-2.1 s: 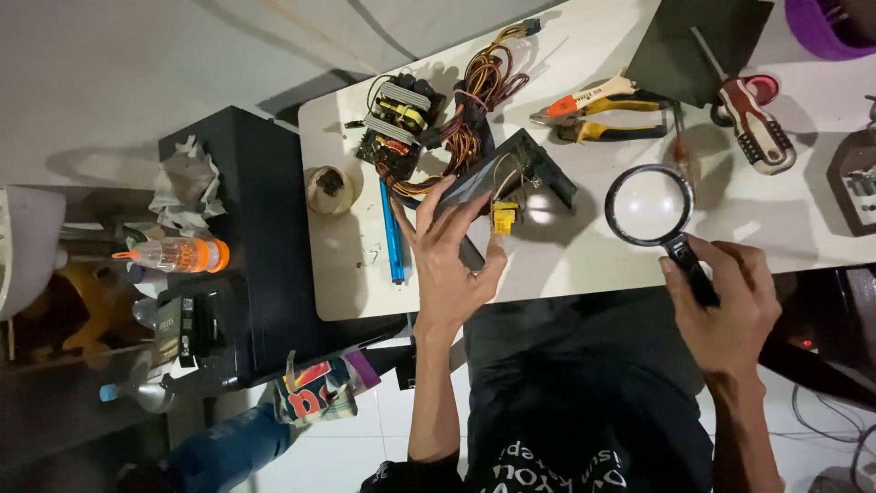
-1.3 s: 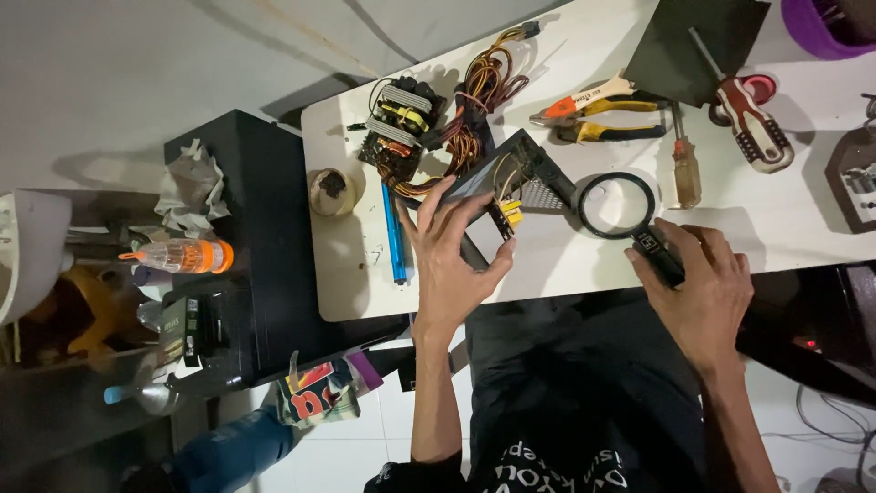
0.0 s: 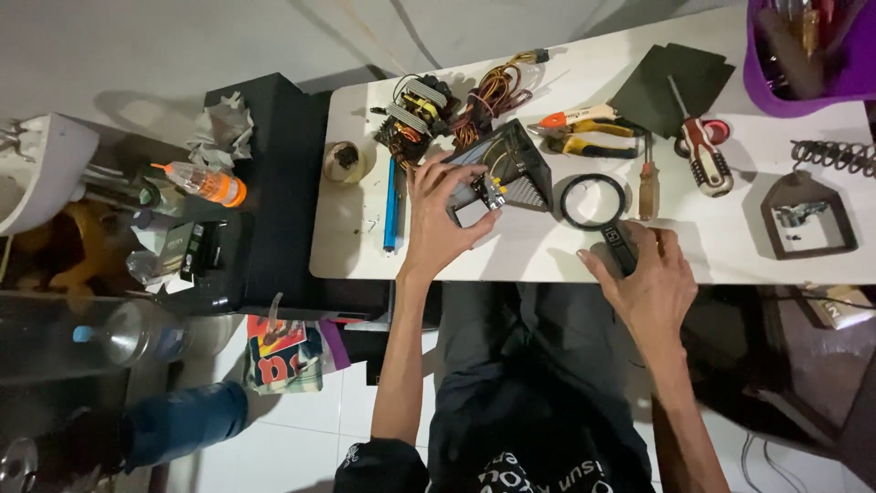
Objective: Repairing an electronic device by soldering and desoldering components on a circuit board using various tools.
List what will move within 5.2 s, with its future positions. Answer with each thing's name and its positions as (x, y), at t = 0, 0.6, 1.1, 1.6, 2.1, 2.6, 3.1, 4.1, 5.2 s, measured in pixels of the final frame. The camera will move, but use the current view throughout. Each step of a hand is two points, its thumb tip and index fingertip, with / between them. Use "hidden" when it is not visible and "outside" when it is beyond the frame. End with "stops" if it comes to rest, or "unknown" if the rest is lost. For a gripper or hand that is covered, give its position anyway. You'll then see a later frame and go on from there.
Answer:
right hand: (581, 253)/(627, 224) (589, 254)/(627, 224) (591, 254)/(629, 224) (591, 251)/(627, 222) (592, 250)/(624, 221) (590, 248)/(624, 220) (589, 247)/(625, 220) (598, 247)/(623, 230) (491, 341)/(488, 324)

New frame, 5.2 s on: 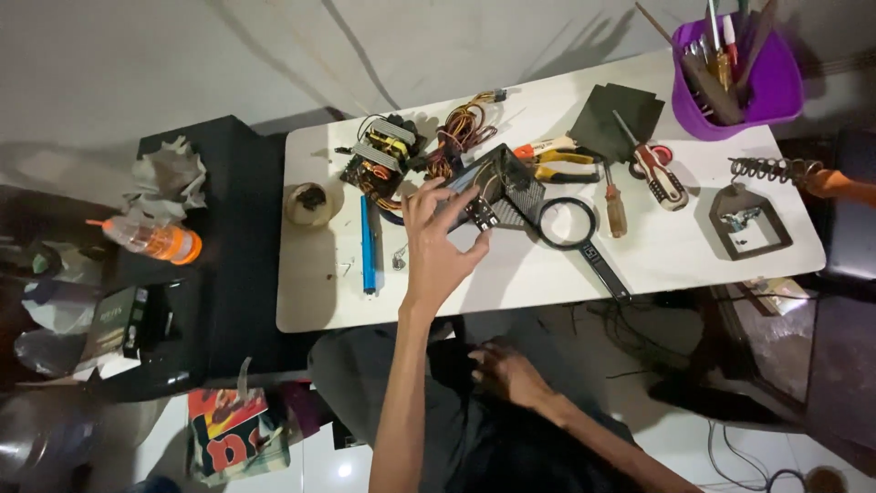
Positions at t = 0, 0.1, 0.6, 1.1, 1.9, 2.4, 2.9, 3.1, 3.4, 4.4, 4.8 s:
small circuit board with yellow component: (482, 214) (481, 212) (479, 209) (477, 211) (478, 207) (485, 213) (484, 209) (486, 202) stops
left hand: (488, 230)/(478, 189) (487, 230)/(479, 188) (486, 227)/(476, 187) (483, 227)/(475, 188) (483, 225)/(475, 183) (490, 231)/(481, 189) (490, 229)/(480, 186) (491, 224)/(482, 182) (493, 223)/(479, 181) (493, 213)/(479, 169) (492, 216)/(480, 173)
right hand: (478, 373)/(473, 356) (473, 376)/(467, 358) (479, 402)/(474, 395) (477, 407)/(479, 406) (599, 381)/(590, 374) (811, 445)/(778, 440) unknown

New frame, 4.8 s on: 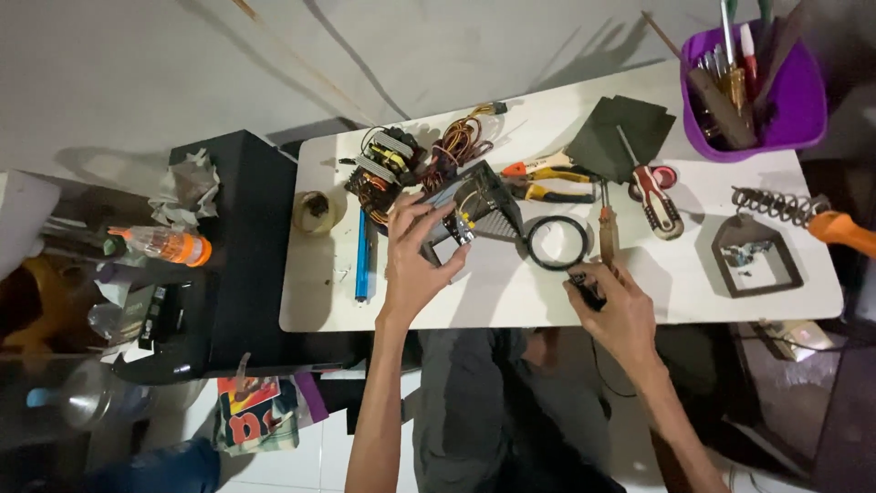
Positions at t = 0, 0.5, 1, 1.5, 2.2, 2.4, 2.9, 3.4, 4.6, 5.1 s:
dark metal power supply casing: (475, 204) (474, 210) (468, 210) (460, 217) (470, 213) (464, 219) (467, 214) (464, 240) stops
small circuit board with yellow component: (458, 227) (457, 232) (451, 232) (443, 237) (458, 237) (456, 241) (466, 231) (489, 217) (485, 231) (491, 234)
left hand: (467, 244)/(454, 202) (465, 248)/(452, 207) (461, 248)/(437, 201) (457, 250)/(430, 210) (469, 252)/(448, 218) (473, 248)/(446, 219) (489, 241)/(455, 219) (520, 218)/(477, 214) (522, 249)/(488, 225) (490, 254)/(496, 226)
right hand: (570, 283)/(573, 270) (570, 284)/(577, 275) (566, 285)/(576, 273) (564, 283)/(572, 276) (565, 285)/(570, 280) (567, 281)/(570, 274) (525, 244)/(524, 227) (513, 262)/(514, 258) (509, 272)/(518, 264) (509, 271)/(517, 264)

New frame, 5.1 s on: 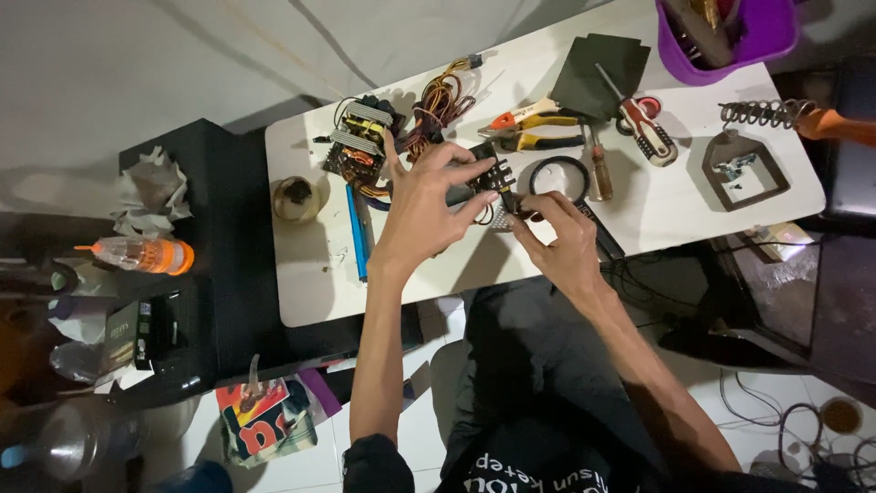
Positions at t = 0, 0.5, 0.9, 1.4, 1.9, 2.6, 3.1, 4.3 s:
dark metal power supply casing: (465, 192) (458, 194) (453, 199) (448, 198) (450, 194) (448, 194) (447, 190) (450, 226)
small circuit board with yellow component: (491, 177) (488, 178) (489, 182) (487, 184) (479, 192) (464, 183) (465, 185) (460, 178)
left hand: (493, 198)/(496, 167) (494, 193)/(498, 164) (490, 197)/(496, 169) (486, 205)/(493, 172) (480, 208)/(485, 177) (460, 198)/(465, 169) (466, 198)/(467, 170) (442, 173)/(454, 156)
right hand: (512, 214)/(520, 205) (503, 220)/(511, 212) (500, 227)/(509, 221) (498, 225)/(511, 180) (495, 235)/(498, 165) (491, 239)/(494, 163) (489, 234)/(492, 169) (490, 242)/(490, 178)

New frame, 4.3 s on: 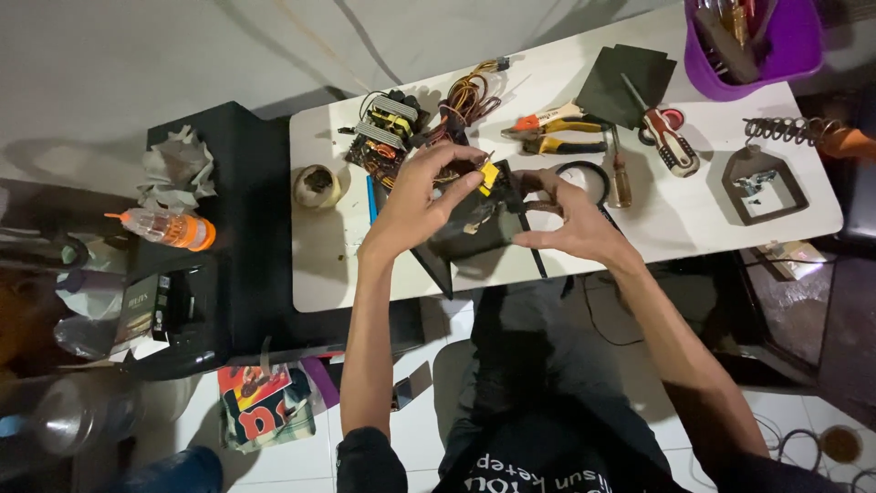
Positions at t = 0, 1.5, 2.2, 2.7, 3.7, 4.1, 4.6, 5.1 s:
dark metal power supply casing: (475, 223) (473, 207) (476, 207) (474, 207) (459, 206) stops
small circuit board with yellow component: (487, 177) (518, 202) (524, 201) stops
left hand: (473, 170)/(485, 154) (529, 221)/(534, 189) (512, 224)/(513, 188) (510, 223)/(510, 192) (429, 222)/(418, 200) (367, 270)/(391, 300) (389, 257)/(394, 255) (393, 247)/(399, 204)
right hand: (510, 242)/(514, 179) (527, 241)/(540, 166) (537, 213)/(539, 178) (537, 209)/(536, 174) (549, 221)/(560, 171) (533, 253)/(544, 211) (530, 244)/(530, 241) (499, 267)/(524, 240)

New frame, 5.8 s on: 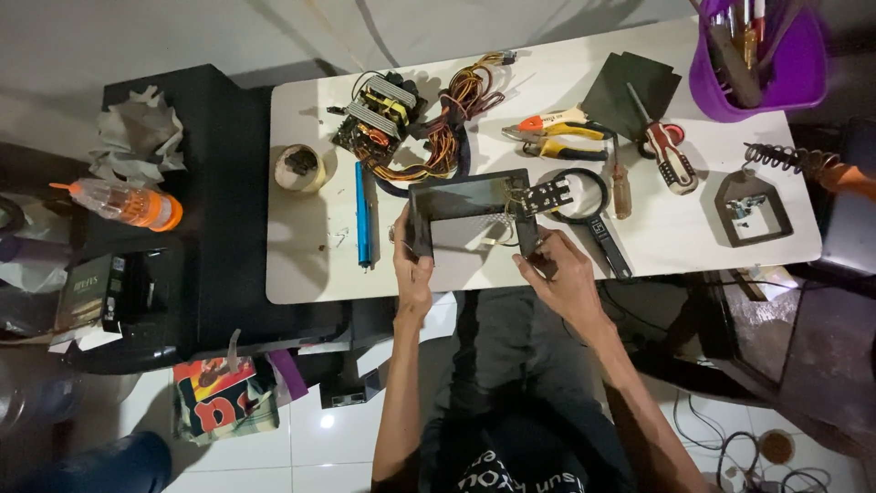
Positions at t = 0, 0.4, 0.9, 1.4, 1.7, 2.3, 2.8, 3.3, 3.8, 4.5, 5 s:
blue desoldering pump: (363, 215) (363, 215) (363, 215) (363, 215) (363, 215) (363, 215) (363, 215) (363, 215) (363, 215) (353, 208) (320, 221)
left hand: (425, 258)/(406, 204) (439, 270)/(377, 209) (449, 246)/(416, 202) (442, 248)/(413, 200) (429, 259)/(405, 199) (443, 246)/(398, 191) (324, 250)/(332, 242) (329, 222)/(330, 222) (362, 248)/(350, 237) (369, 222)/(352, 214) (327, 227)/(329, 215)
right hand: (515, 258)/(535, 256) (556, 245)/(566, 206) (563, 213)/(565, 169) (565, 213)/(567, 169) (589, 216)/(594, 186) (566, 244)/(564, 231) (548, 250)/(549, 242) stops

